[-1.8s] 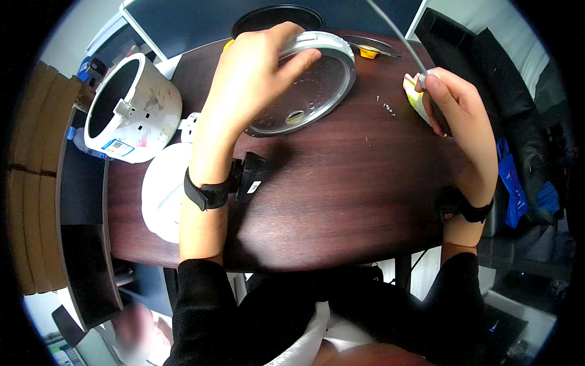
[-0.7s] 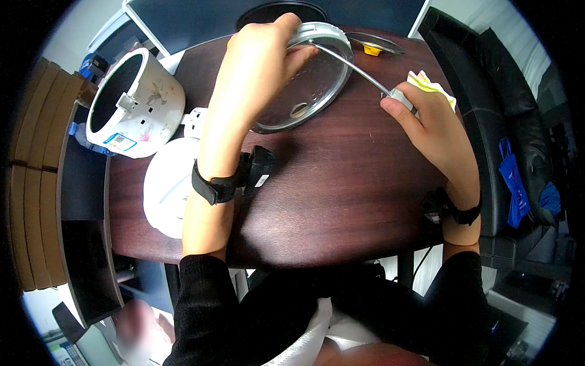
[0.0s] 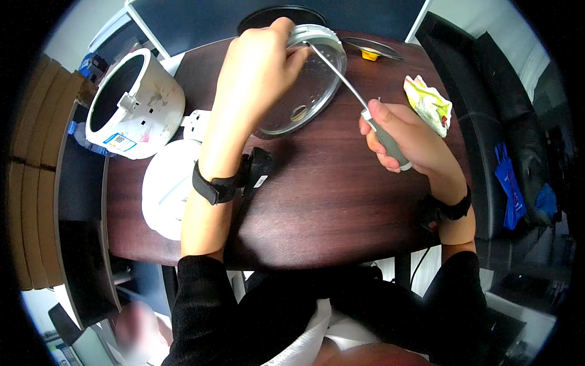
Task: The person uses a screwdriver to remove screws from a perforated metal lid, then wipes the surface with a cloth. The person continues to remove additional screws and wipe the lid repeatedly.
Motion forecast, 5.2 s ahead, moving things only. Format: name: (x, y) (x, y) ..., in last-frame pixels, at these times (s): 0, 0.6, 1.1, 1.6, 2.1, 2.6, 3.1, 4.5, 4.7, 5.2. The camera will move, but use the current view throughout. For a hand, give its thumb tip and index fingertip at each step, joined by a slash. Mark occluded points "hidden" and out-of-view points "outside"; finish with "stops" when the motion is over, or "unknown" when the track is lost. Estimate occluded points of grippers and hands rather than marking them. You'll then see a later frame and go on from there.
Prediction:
perforated metal lid with white rim: (296, 81) (322, 86) (368, 72) (375, 78) (361, 64) (354, 69) (346, 107) (344, 97) (344, 100) (352, 96)
gray-handled screwdriver: (367, 112) (410, 75) (438, 85) (454, 98) (440, 77) (444, 69) (412, 84) (419, 88) (421, 88) (431, 82)
left hand: (308, 50)/(291, 30) (335, 79)/(319, 45) (363, 88)/(350, 43) (345, 101)/(353, 72) (330, 76)/(317, 55) (303, 15)/(308, 23) (342, 100)/(335, 67) (259, 2)/(271, 24) outside/(234, 30) (236, 9)/(239, 19)
right hand: (368, 98)/(365, 133) (379, 82)/(391, 66) (397, 92)/(411, 69) (407, 91)/(432, 73) (403, 78)/(424, 57) (411, 67)/(418, 61) (381, 93)/(393, 77) (388, 97)/(401, 77) (389, 97)/(401, 78) (404, 89)/(411, 73)

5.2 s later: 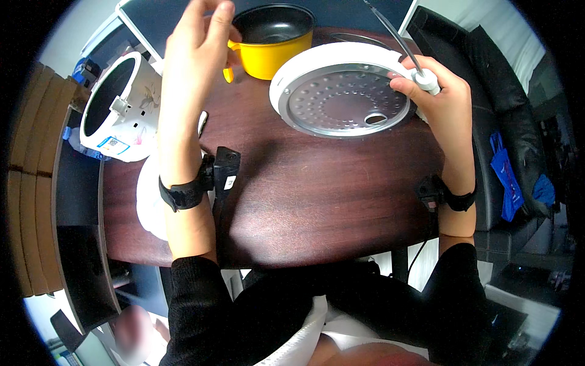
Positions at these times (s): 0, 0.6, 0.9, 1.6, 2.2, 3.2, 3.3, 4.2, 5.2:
perforated metal lid with white rim: (341, 91) (352, 68) (353, 65) (363, 59) (333, 103) (282, 88) stops
gray-handled screwdriver: (420, 73) (469, 66) (473, 68) (473, 63) (403, 80) (399, 158) (391, 155) (350, 131) (350, 131)
small metal screw: hidden hidden hidden hidden hidden hidden hidden (387, 106) (302, 51)
left hand: (223, 9)/(227, 18) (286, 33)/(293, 26) (277, 16)/(286, 14) outside (352, 89)/(336, 60) (298, 48)/(267, 47) (296, 49)/(266, 47) (305, 55)/(289, 32) (300, 55)/(281, 45)
right hand: (393, 81)/(400, 66) (433, 63)/(435, 52) (438, 67)/(442, 53) (438, 60)/(440, 52) (373, 94)/(382, 75) (405, 163)/(415, 155) (401, 160)/(410, 150) (391, 104)/(397, 102) (306, 55)/(318, 54)

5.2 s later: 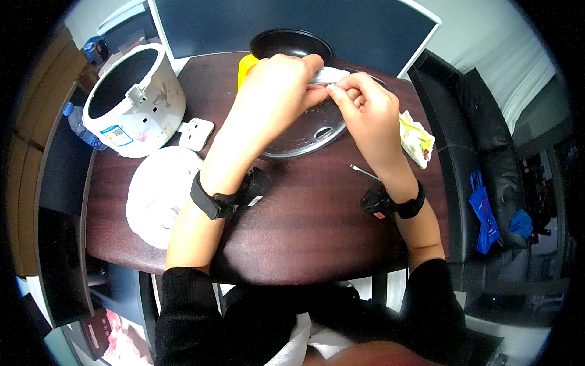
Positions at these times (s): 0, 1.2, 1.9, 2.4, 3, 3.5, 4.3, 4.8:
perforated metal lid with white rim: (300, 113) (317, 115) stops

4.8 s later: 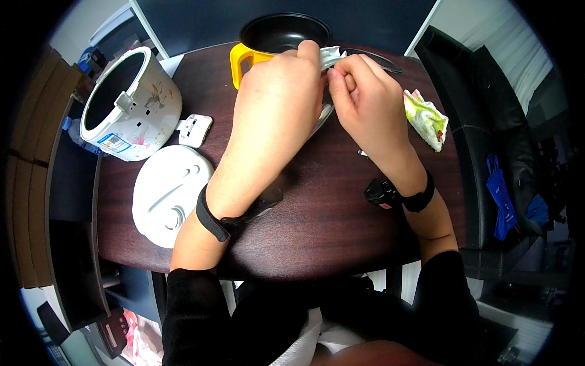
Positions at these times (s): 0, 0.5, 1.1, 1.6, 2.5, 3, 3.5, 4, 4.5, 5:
perforated metal lid with white rim: (315, 102) (314, 102) (316, 103) (314, 103) (295, 99) (300, 102) (302, 103) (307, 102) stops
gray-handled screwdriver: (364, 154) (364, 154) (364, 154) (364, 154) (364, 154) (407, 166) (387, 136) (379, 138) stops
small metal screw: (327, 70) (327, 71) (330, 71) (328, 74) (309, 60) (319, 62) (325, 64) (330, 66) stops
left hand: (315, 77)/(305, 64) (316, 76)/(304, 63) (317, 79)/(307, 63) (315, 76)/(305, 60) (304, 67)/(292, 54) (317, 68)/(294, 52) (321, 71)/(301, 55) (320, 71)/(303, 57) stops
right hand: (330, 73)/(340, 75) (333, 73)/(342, 78) (333, 75)/(345, 81) (331, 78)/(337, 76) (396, 144)/(405, 134) (409, 176)/(412, 166) (399, 144)/(401, 126) (395, 142)/(395, 128) stops

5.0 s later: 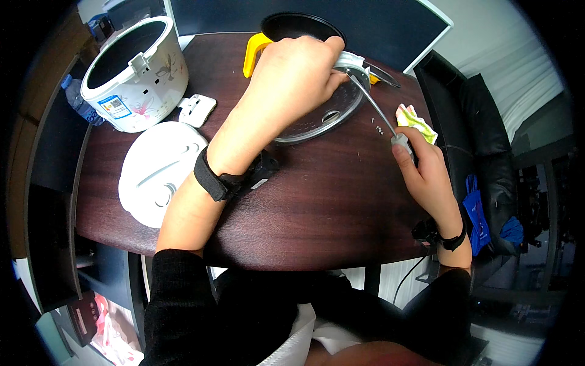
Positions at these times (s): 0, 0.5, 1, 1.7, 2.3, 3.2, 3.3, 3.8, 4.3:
gray-handled screwdriver: (396, 135) (381, 152) (391, 142) (385, 145) (370, 156) (394, 141) (395, 141) (373, 152) (389, 142)
right hand: (394, 146)/(394, 136) (394, 148)/(368, 160) (391, 147)/(385, 149) (389, 147)/(376, 154) (385, 146)/(353, 157) (390, 147)/(391, 141) (390, 147)/(393, 140) (386, 143)/(360, 157) (385, 146)/(384, 144)

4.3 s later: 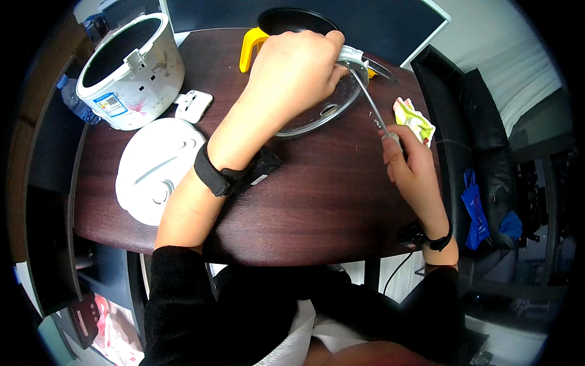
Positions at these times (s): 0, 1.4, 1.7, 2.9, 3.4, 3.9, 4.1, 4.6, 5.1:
gray-handled screwdriver: (388, 134) (393, 132) (380, 143) (380, 141) (382, 144) (384, 141) (375, 145) (377, 141) (384, 135)
right hand: (383, 139)/(382, 137) (387, 136)/(387, 137) (392, 133)/(364, 147) (391, 132)/(366, 147) (384, 142)/(371, 149) (386, 134)/(371, 148) (390, 131)/(359, 146) (378, 140)/(366, 147) (387, 130)/(373, 145)

